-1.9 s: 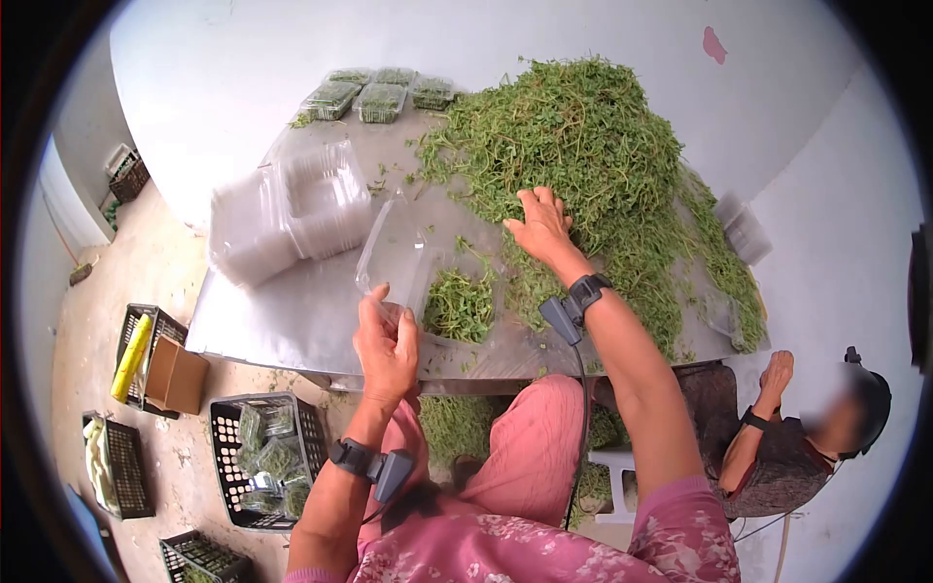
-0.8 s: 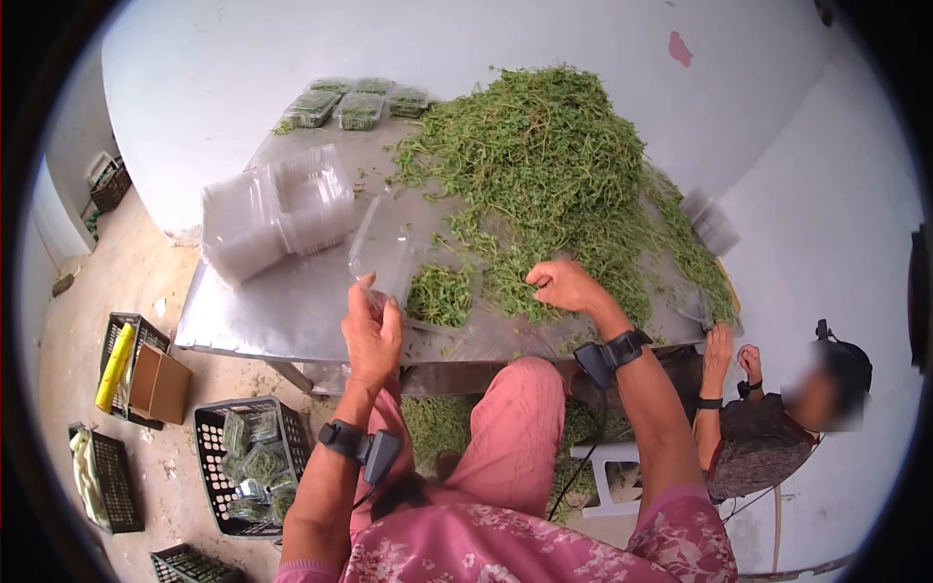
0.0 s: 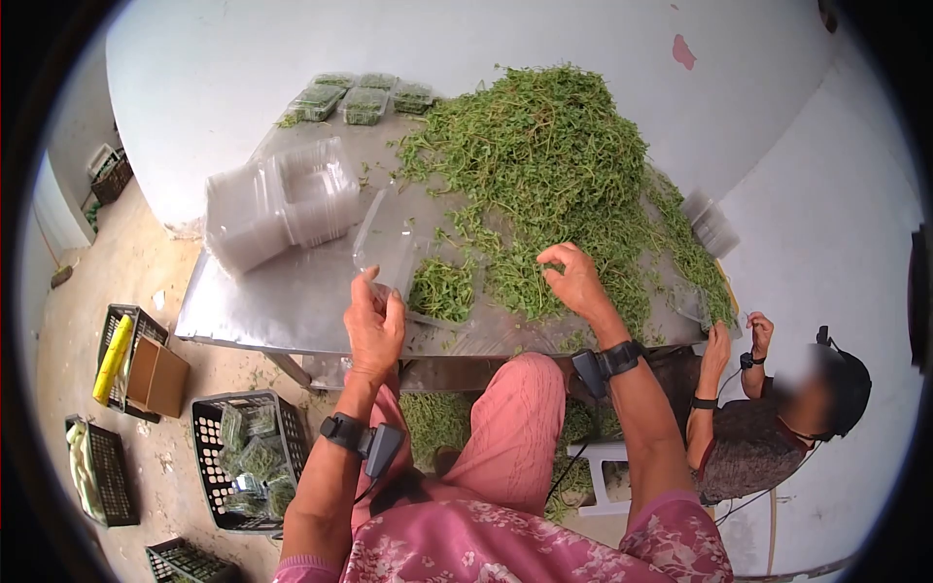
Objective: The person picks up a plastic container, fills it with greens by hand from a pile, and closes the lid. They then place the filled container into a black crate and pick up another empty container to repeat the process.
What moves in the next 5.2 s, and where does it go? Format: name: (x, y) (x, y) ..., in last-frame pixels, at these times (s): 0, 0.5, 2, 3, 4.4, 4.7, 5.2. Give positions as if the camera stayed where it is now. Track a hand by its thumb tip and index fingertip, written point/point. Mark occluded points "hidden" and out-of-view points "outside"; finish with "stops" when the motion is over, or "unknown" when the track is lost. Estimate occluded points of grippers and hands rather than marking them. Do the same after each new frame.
sprig of greens: hidden hidden (538, 286) (492, 259) (433, 273) hidden hidden
right hand: (548, 268)/(544, 261) (537, 295)/(553, 290) (534, 291)/(546, 287) (499, 261)/(506, 262) (444, 279)/(449, 273) (428, 284)/(435, 273) (427, 284)/(421, 271)

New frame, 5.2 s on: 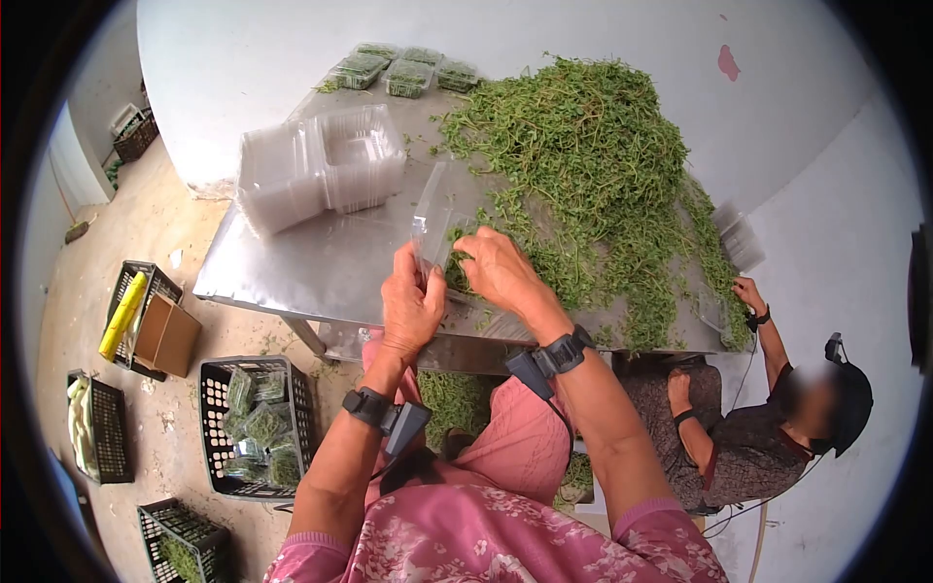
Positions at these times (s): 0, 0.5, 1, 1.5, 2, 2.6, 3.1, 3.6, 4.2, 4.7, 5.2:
right hand: (468, 261)/(463, 248) (486, 244)/(486, 234) (457, 262)/(465, 263) (499, 236)/(501, 234) (470, 271)/(468, 273) (464, 279)/(459, 269) (459, 279)/(462, 270) (464, 288)/(466, 286) (510, 251)/(499, 248) (513, 240)/(502, 236) (535, 226)/(528, 219)

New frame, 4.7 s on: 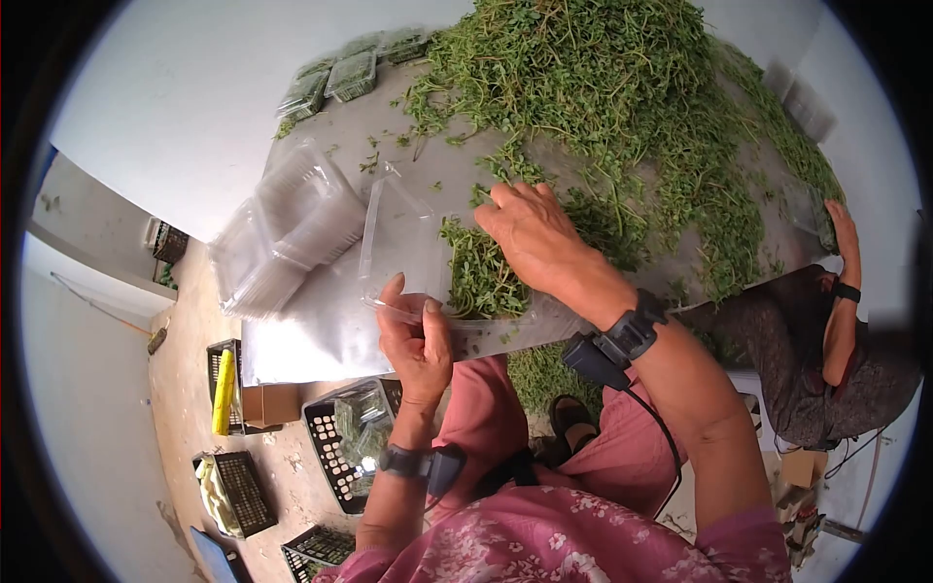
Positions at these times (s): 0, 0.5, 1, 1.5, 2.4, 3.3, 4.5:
clear plastic clamshell container: (443, 261) (445, 264) (445, 267) (446, 265) (448, 266) (424, 265) (435, 267)
sprig of greens: hidden hidden hidden hidden hidden (573, 208) (491, 213)
left hand: (428, 302)/(399, 279) (427, 304)/(399, 280) (429, 304)/(410, 293) (430, 304)/(405, 284) (426, 304)/(399, 281) (407, 302)/(377, 284) (417, 303)/(392, 286)
right hand: (506, 224)/(491, 224) (515, 205)/(500, 200) (488, 239)/(481, 240) (506, 232)/(486, 224) (615, 191)/(630, 191) (599, 213)/(606, 214) (507, 224)/(518, 210)

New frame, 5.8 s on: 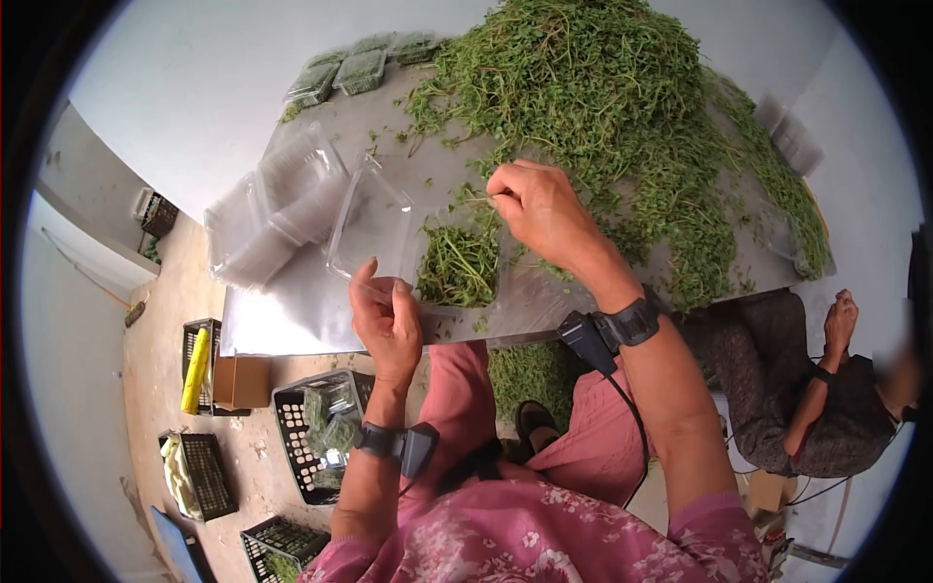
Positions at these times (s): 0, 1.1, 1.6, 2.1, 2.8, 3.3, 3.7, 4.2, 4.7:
sprig of greens: (472, 201) (435, 265) hidden hidden hidden hidden hidden hidden hidden
sprig of greens: hidden hidden hidden (534, 179) (443, 226) hidden hidden hidden hidden
sprig of greens: hidden hidden hidden hidden hidden hidden (486, 180) (486, 168) (465, 227)
right hand: (497, 199)/(499, 194) (461, 262)/(459, 265) (563, 211)/(568, 193) (547, 186)/(546, 177) (463, 235)/(463, 228) (473, 191)/(496, 155) (506, 184)/(499, 172) (491, 174)/(493, 163) (470, 231)/(471, 216)

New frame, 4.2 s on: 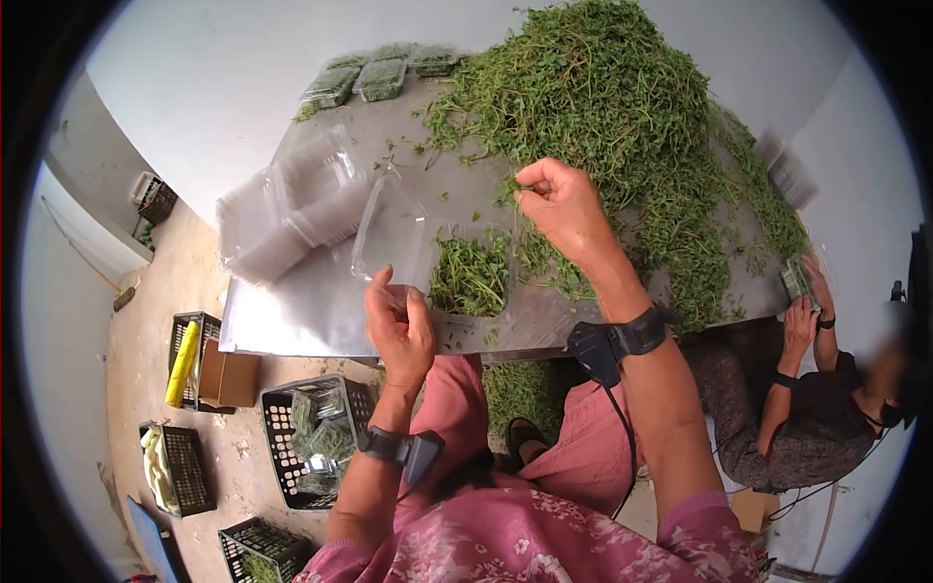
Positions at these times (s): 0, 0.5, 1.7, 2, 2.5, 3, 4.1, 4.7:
sprig of greens: (510, 189) (486, 244) hidden hidden hidden hidden hidden hidden
right hand: (515, 195)/(516, 185) (492, 248)/(493, 234) (506, 222)/(492, 223) (489, 248)/(476, 243) (471, 279)/(463, 268) (530, 246)/(540, 242) (480, 221)/(489, 223) (480, 235)/(492, 227)

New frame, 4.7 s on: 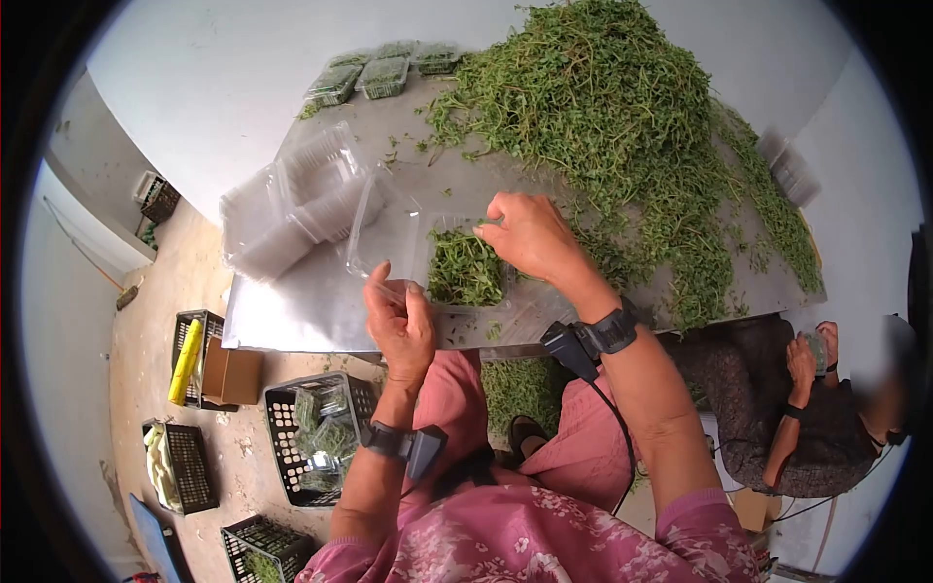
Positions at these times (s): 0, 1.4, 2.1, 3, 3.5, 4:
right hand: (482, 230)/(495, 222) (584, 235)/(591, 226) (575, 220)/(571, 211) (487, 251)/(492, 253) (448, 283)/(443, 280) (586, 250)/(593, 238)

